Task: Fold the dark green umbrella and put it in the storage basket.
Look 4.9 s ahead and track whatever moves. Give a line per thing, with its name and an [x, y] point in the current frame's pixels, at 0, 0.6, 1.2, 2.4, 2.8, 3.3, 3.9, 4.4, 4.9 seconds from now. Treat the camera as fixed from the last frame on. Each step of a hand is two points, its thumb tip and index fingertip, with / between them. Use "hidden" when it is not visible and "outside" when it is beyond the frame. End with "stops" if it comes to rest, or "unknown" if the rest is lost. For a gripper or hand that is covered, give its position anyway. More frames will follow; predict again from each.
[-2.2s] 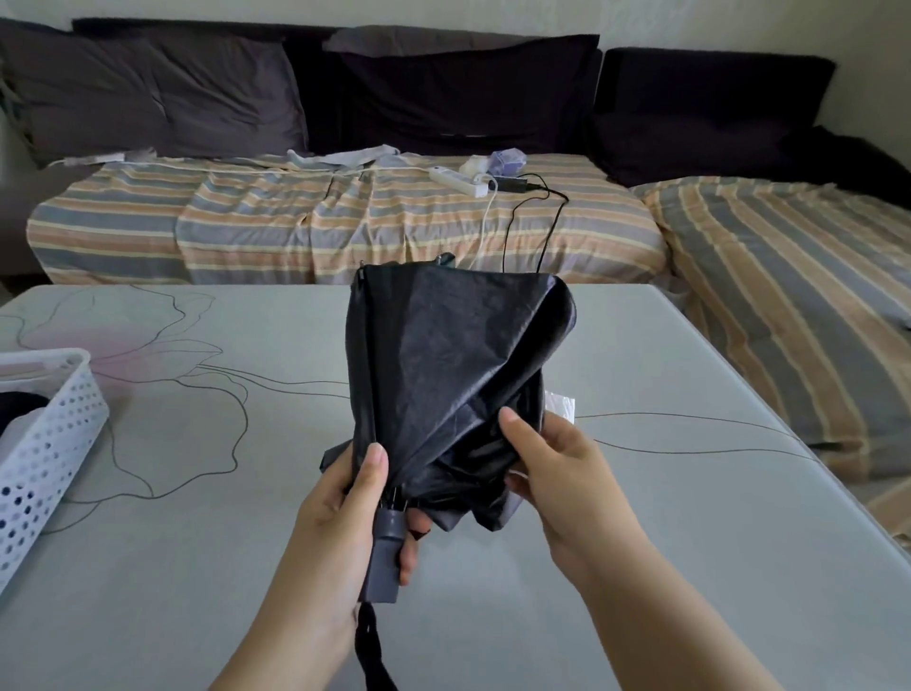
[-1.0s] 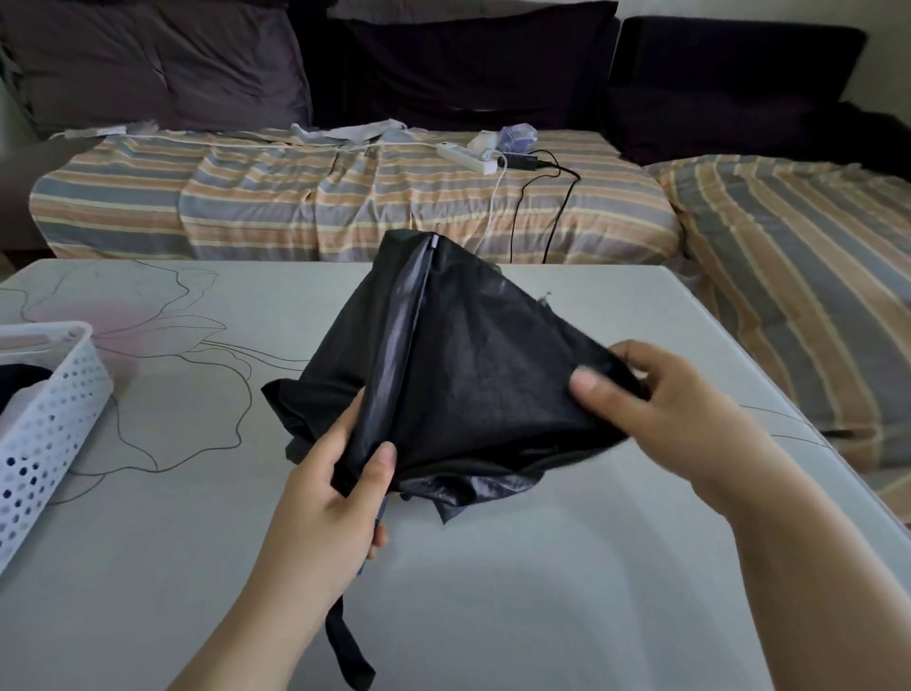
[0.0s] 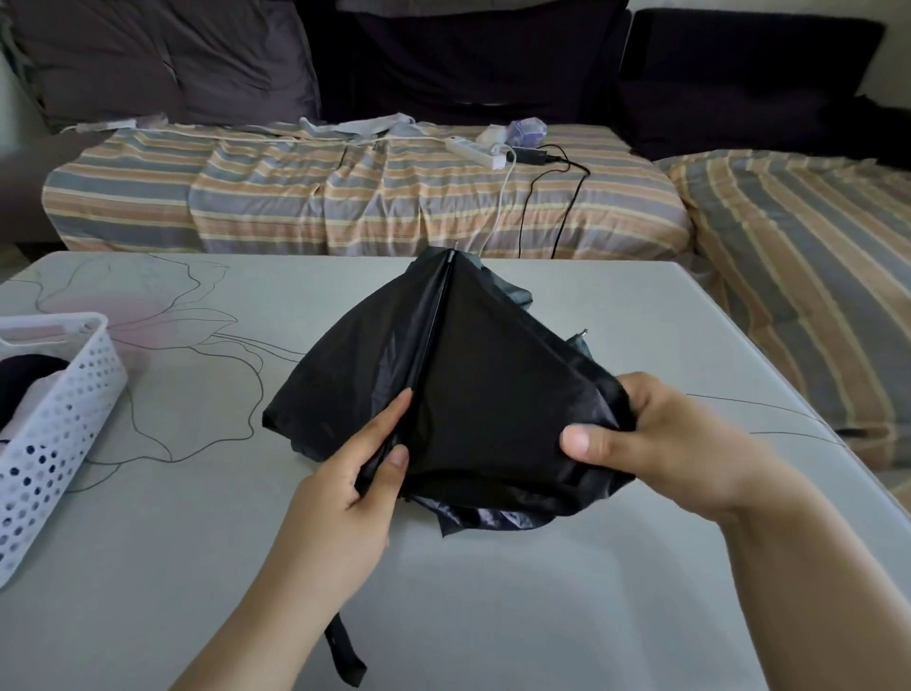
dark green folding umbrella: [448, 399] [440, 422] [427, 416] [408, 363] [440, 383] [484, 427] [481, 426] [468, 407] [458, 372]
left hand: [396, 438]/[408, 383] [407, 451]/[421, 392] [377, 441]/[395, 389] [379, 426]/[374, 362] [433, 479]/[431, 406] [459, 537]/[483, 455] [436, 501]/[455, 430] [420, 474]/[453, 429] [421, 478]/[446, 398]
right hand: [552, 449]/[539, 438] [518, 550]/[506, 552] [502, 563]/[459, 521] [578, 398]/[587, 368] [488, 292]/[502, 246] [530, 289]/[520, 259] [499, 250]/[521, 267] [576, 180]/[587, 208] [607, 241]/[586, 296]

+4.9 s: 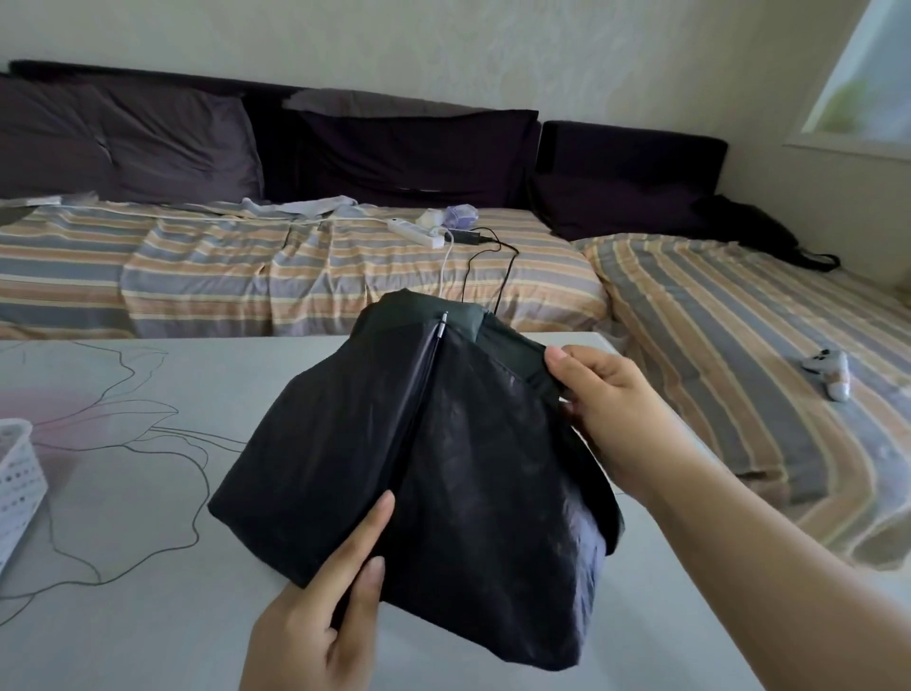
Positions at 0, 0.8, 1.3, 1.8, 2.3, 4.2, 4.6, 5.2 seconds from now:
dark green folding umbrella: [424, 470] [418, 481] [405, 467] [408, 470] [333, 449] [442, 451] [416, 451] [440, 468]
left hand: [396, 580]/[416, 499] [400, 594]/[405, 490] [381, 570]/[351, 489] [371, 555]/[384, 498] [317, 529]/[334, 473] [424, 529]/[429, 503] [412, 545]/[416, 526] [401, 545]/[367, 459]
right hand: [541, 347]/[528, 392] [444, 319]/[450, 340] [446, 317]/[453, 334] [439, 318]/[434, 315] [498, 445]/[488, 489] unknown

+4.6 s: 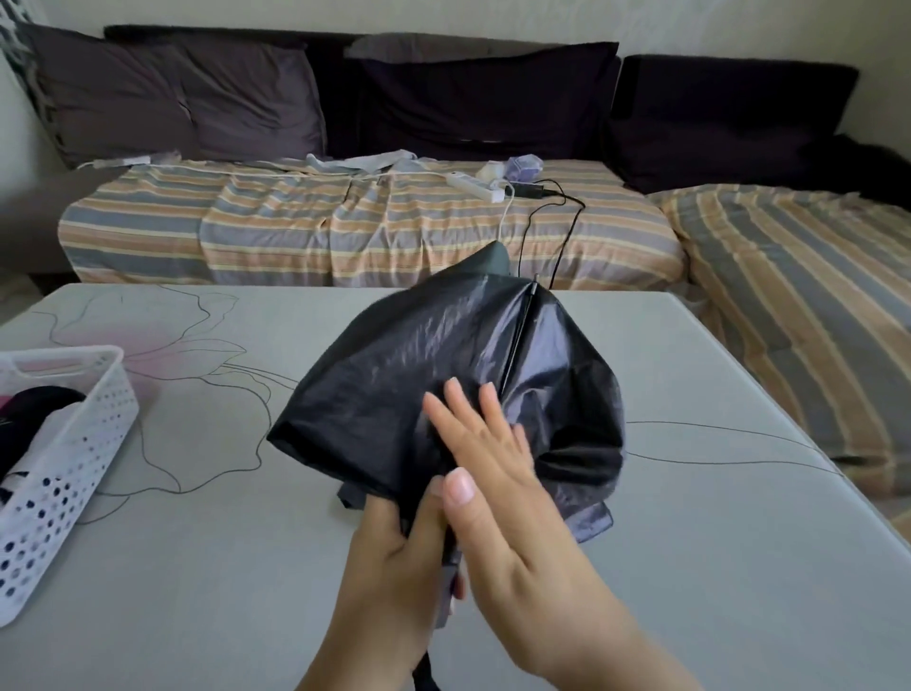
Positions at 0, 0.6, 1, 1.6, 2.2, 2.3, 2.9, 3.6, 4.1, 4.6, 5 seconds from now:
dark green folding umbrella: [458, 388] [484, 410] [488, 433] [537, 481] [547, 530] [544, 533] [525, 501] [519, 481] [409, 414] [433, 422] [442, 428]
left hand: [452, 484]/[458, 467] [440, 480]/[409, 394] [462, 507]/[480, 437] [509, 595]/[482, 478] [484, 606]/[522, 538] [484, 607]/[529, 549] [482, 588]/[508, 530] [462, 566]/[490, 499] [396, 475]/[398, 414] [415, 486]/[420, 431] [415, 479]/[430, 428]
right hand: [447, 476]/[419, 389] [445, 440]/[428, 395] [440, 467]/[472, 354] [625, 344]/[602, 320] [621, 381]/[635, 397] [611, 376]/[625, 395] [614, 346]/[622, 380] [614, 357]/[648, 339] [476, 425]/[498, 426] [467, 455]/[452, 455] [491, 427]/[460, 457]

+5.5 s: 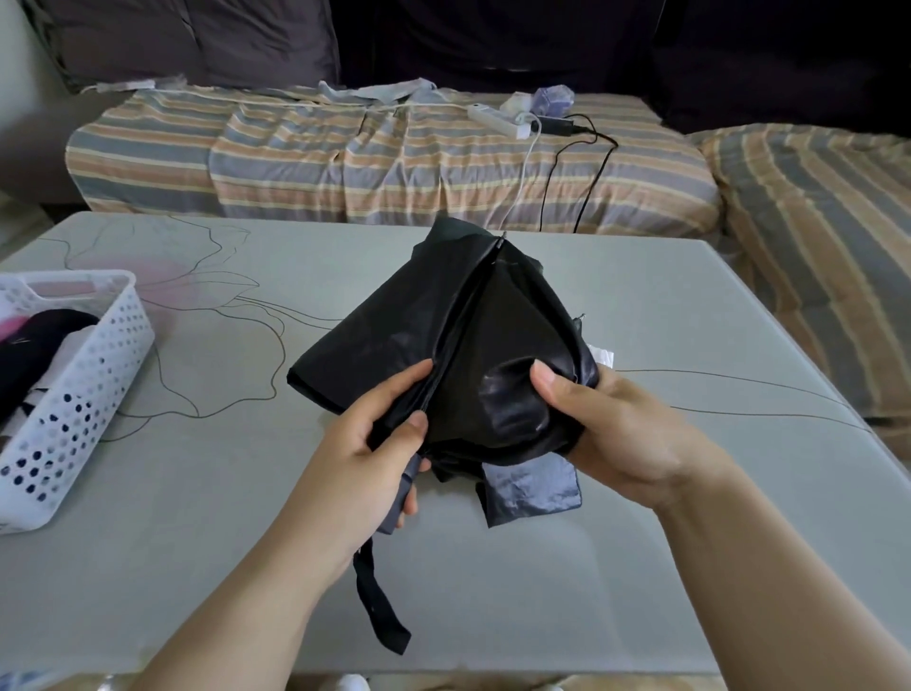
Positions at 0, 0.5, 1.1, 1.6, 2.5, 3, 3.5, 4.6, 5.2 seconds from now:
dark green folding umbrella: [455, 359] [464, 372] [458, 357] [464, 351] [393, 293] [426, 316] [446, 323] [449, 319] [429, 296]
left hand: [424, 407]/[439, 356] [429, 409]/[445, 357] [410, 402]/[423, 348] [418, 403]/[430, 350] [394, 382]/[389, 319] [411, 390]/[406, 327] [453, 442]/[473, 425] [434, 375]/[413, 314] [405, 388]/[388, 317]
right hand: [521, 370]/[481, 364] [532, 355]/[513, 384] [580, 439]/[526, 416] [634, 406]/[574, 385] [551, 323]/[522, 336] [501, 327]/[471, 325] [360, 386]/[298, 333] [593, 322]/[623, 308] [620, 328]/[610, 290]

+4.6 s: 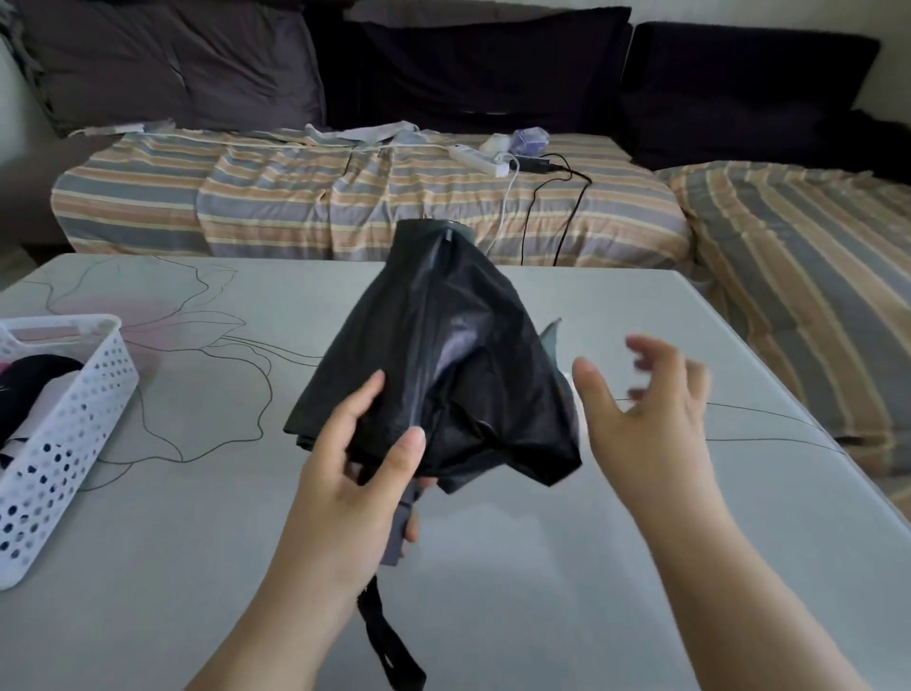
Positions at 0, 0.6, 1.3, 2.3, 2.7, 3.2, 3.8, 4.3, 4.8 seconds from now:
dark green folding umbrella: [434, 363] [414, 340] [500, 392] [574, 446] [563, 438] [442, 380] [404, 360] [411, 362] [427, 368]
left hand: [421, 419]/[399, 359] [393, 429]/[376, 362] [464, 513]/[457, 412] [515, 586]/[499, 458] [489, 560]/[497, 458] [427, 454]/[409, 391] [393, 434]/[360, 376] [404, 433]/[369, 372] [420, 439]/[389, 377]
right hand: [572, 360]/[600, 345] [597, 364]/[586, 330] [615, 326]/[593, 349] [642, 334]/[627, 338] [671, 313]/[658, 318] [511, 447]/[527, 385] [568, 406]/[550, 390] [572, 395]/[564, 396] [563, 400]/[567, 362]

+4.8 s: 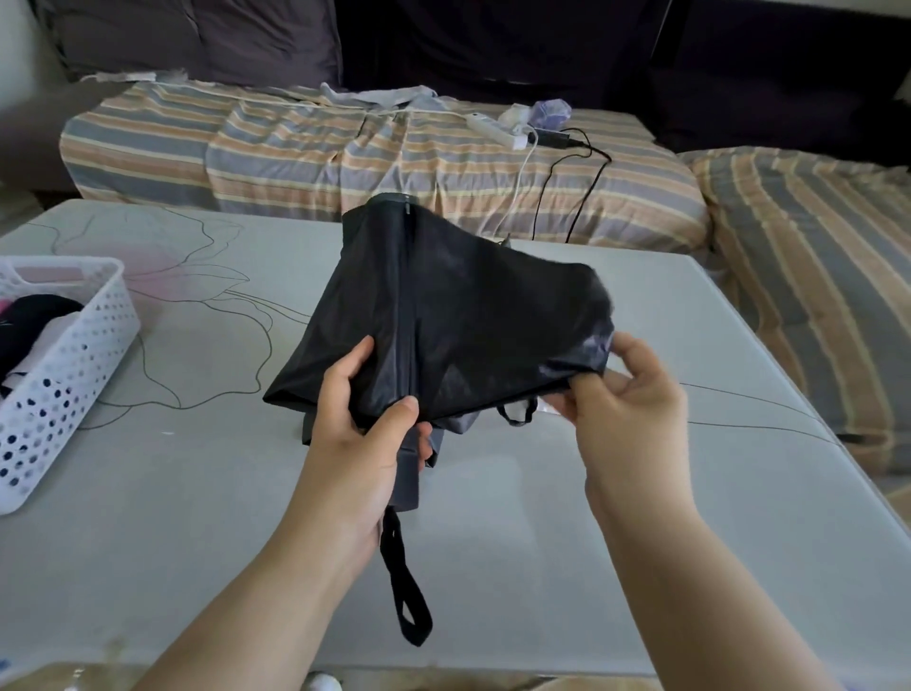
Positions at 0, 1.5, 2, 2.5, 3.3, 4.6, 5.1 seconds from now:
dark green folding umbrella: [424, 325] [488, 333] [463, 342] [539, 353] [518, 385] [540, 442] [529, 412]
right hand: [560, 366]/[567, 328] [388, 391]/[329, 388] [469, 364]/[513, 376] [510, 367]/[539, 364] [658, 285]/[692, 255] [701, 297]/[706, 320] [627, 310]/[644, 339]

